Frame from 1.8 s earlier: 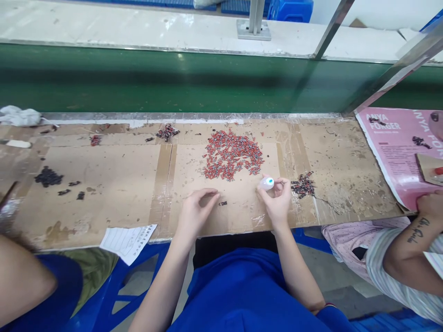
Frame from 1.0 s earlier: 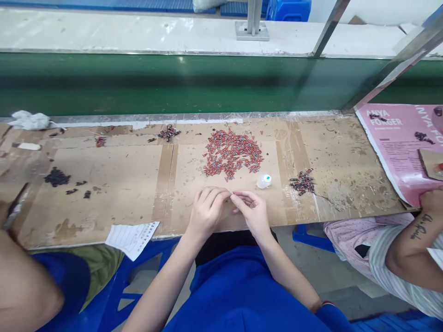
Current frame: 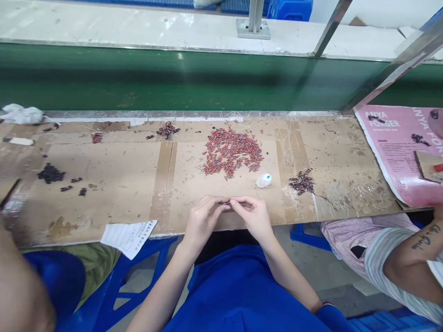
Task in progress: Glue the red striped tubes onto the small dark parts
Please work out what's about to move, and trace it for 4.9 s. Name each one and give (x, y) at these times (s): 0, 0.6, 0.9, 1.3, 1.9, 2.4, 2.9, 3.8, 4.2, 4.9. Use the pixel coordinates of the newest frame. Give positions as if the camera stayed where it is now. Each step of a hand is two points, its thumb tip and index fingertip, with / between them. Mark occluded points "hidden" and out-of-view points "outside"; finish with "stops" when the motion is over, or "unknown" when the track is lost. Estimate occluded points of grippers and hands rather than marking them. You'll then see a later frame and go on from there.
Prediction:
small glue bottle with blue nozzle: (263, 181) (263, 181) (263, 181) (263, 181) (263, 181) (263, 181) (263, 181) (265, 179) (272, 182) (267, 193)
red striped tube: (230, 200) (231, 203) (232, 201) (232, 202) (236, 208) (238, 203) hidden hidden hidden hidden
left hand: (227, 203)/(228, 204) (231, 207)/(228, 206) (232, 208)/(232, 205) (231, 209)/(232, 207) (236, 212)/(232, 207) (237, 208)/(234, 202) (101, 181)/(96, 177) (153, 181)/(153, 180) unknown
right hand: (229, 202)/(228, 202) (231, 203)/(231, 205) (233, 203)/(232, 206) (234, 204)/(232, 208) (239, 208)/(235, 209) (239, 206)/(235, 204) (300, 183)/(311, 173) (258, 182)/(265, 170) (263, 185)/(268, 176) (267, 192)/(267, 189)

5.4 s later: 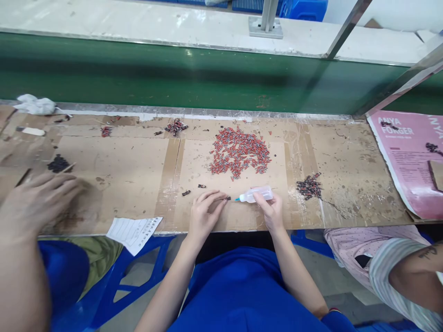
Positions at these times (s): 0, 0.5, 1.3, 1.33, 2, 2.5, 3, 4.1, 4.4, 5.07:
small glue bottle with blue nozzle: (257, 195) (251, 194) (252, 195) (252, 195) (255, 194) (264, 191) stops
small dark part: (202, 186) (202, 186) (202, 186) (202, 186) (202, 186) (204, 185) hidden hidden (219, 191) (219, 191)
red striped tube: hidden hidden hidden hidden hidden hidden (230, 180) (236, 197) (235, 197) (234, 202)
left hand: (224, 200)/(225, 196) (224, 200)/(224, 198) (225, 200)/(224, 199) (225, 200)/(224, 199) (225, 200)/(224, 198) (190, 189)/(207, 183) (227, 182)/(226, 181) (224, 197)/(226, 198) (228, 202)/(231, 200) (232, 207)/(233, 206)
right hand: (251, 194)/(250, 193) (246, 194)/(244, 197) (248, 193)/(246, 196) (248, 194)/(245, 196) (253, 192)/(250, 195) (263, 189)/(259, 189) (258, 190)/(273, 187) (237, 198)/(236, 199) (236, 199)/(236, 200) (235, 203)/(236, 206)

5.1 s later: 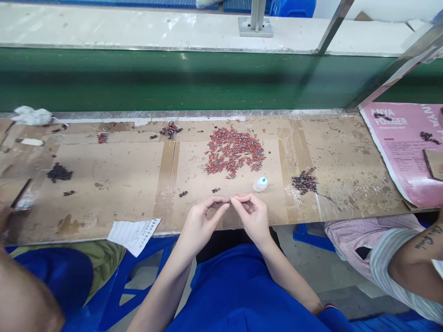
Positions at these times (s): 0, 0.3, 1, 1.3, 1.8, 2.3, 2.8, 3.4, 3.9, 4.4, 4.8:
small dark part: (228, 201) (229, 201) (232, 203) (231, 203) (233, 204) (238, 206) hidden hidden hidden hidden hidden
small dark part: (215, 190) (215, 190) (215, 190) (215, 190) (215, 190) (215, 190) (216, 189) (228, 196) (230, 194) (226, 185) (225, 182)
red striped tube: (230, 199) (231, 200) (233, 202) (233, 201) (236, 203) (240, 206) hidden hidden hidden hidden hidden
left hand: (228, 205)/(230, 203) (228, 205)/(230, 204) (236, 208)/(234, 205) (236, 209)/(232, 204) (237, 208)/(230, 203) (242, 210)/(235, 205) (215, 192)/(221, 189) (228, 197)/(229, 197) (225, 197)/(229, 197) (221, 189)/(226, 186) (222, 186)/(226, 185)
right hand: (231, 200)/(233, 203) (232, 202)/(232, 205) (235, 204)/(234, 207) (235, 205)/(235, 207) (239, 202)/(235, 206) (242, 210)/(243, 201) (283, 191)/(293, 180) (258, 192)/(262, 189) (261, 185)/(258, 186) (267, 182)/(263, 188) (265, 182)/(260, 185)

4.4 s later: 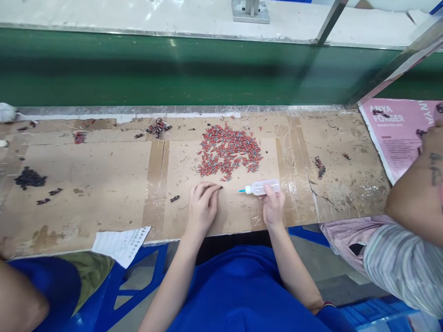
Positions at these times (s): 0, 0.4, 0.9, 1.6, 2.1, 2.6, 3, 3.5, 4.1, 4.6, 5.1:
small glue bottle with blue nozzle: (263, 187) (262, 187) (258, 192) (251, 191) (251, 191) (249, 192) (252, 191) (266, 181) (262, 184) stops
small dark part: (221, 187) (220, 184) (226, 195) (226, 194) (226, 194) (226, 194) (227, 194) (226, 195) (226, 195) (227, 195) (231, 198)
red striped tube: hidden hidden hidden hidden hidden hidden hidden (221, 185) (240, 201) (243, 200) (236, 199)
left hand: (216, 191)/(221, 188) (217, 188)/(221, 187) (221, 197)/(227, 193) (224, 197)/(225, 192) (224, 197)/(225, 193) (224, 197)/(224, 193) (224, 197)/(224, 194) (218, 187)/(223, 186) (232, 198)/(235, 199) (223, 194)/(226, 191) (229, 202)/(231, 200)
right hand: (264, 184)/(261, 190) (262, 183)/(257, 186) (256, 188)/(254, 190) (247, 189)/(247, 193) (248, 189)/(247, 192) (247, 189)/(245, 193) (250, 188)/(249, 193) (256, 187)/(272, 185) (241, 207)/(243, 202) (243, 199)/(242, 200) (238, 200)/(235, 197)

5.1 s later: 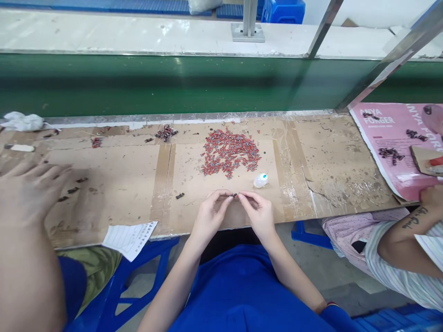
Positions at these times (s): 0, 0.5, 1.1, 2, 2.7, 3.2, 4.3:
small glue bottle with blue nozzle: (260, 181) (260, 181) (260, 181) (260, 181) (267, 182) (255, 190) (249, 192)
small dark part: (232, 195) (234, 198) (233, 201) (308, 177) stops
small dark part: (180, 196) (180, 196) (180, 196) (180, 195) (228, 199) stops
red striped tube: (237, 194) (236, 197) (235, 201) (308, 176) stops
left hand: (230, 198)/(232, 197) (233, 203)/(234, 201) (235, 204)/(236, 205) (184, 194)/(188, 190) (225, 201)/(228, 199) (224, 203)/(225, 198) (224, 202)/(223, 197)
right hand: (238, 196)/(236, 194) (238, 199)/(235, 200) (237, 203)/(236, 200) (269, 187)/(280, 171) (266, 185)/(264, 179) (251, 190)/(253, 195) (245, 192)/(246, 194)

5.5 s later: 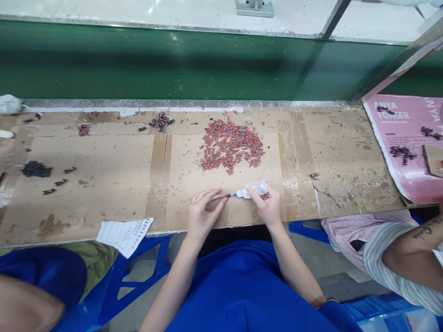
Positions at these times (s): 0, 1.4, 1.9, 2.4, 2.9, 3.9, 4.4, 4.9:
small glue bottle with blue nozzle: (253, 190) (271, 177) stops
small dark part: (228, 196) (228, 196) (226, 195) (230, 198) (232, 201) (260, 197) (314, 177) (316, 182)
red striped tube: hidden (229, 182) (233, 192) (234, 197) (235, 200) (261, 196) (314, 176) (317, 182)
left hand: (225, 199)/(223, 193) (226, 180)/(228, 184) (224, 196)/(228, 196) (229, 199)/(230, 199) (232, 207)/(232, 204) (240, 205)/(236, 186) (93, 167)/(71, 172) unknown
right hand: (247, 189)/(248, 191) (238, 191)/(238, 186) (235, 194)/(234, 196) (234, 198)/(235, 201) (235, 204)/(236, 208) (261, 200)/(261, 194) (307, 177)/(312, 170) (260, 183)/(270, 167)

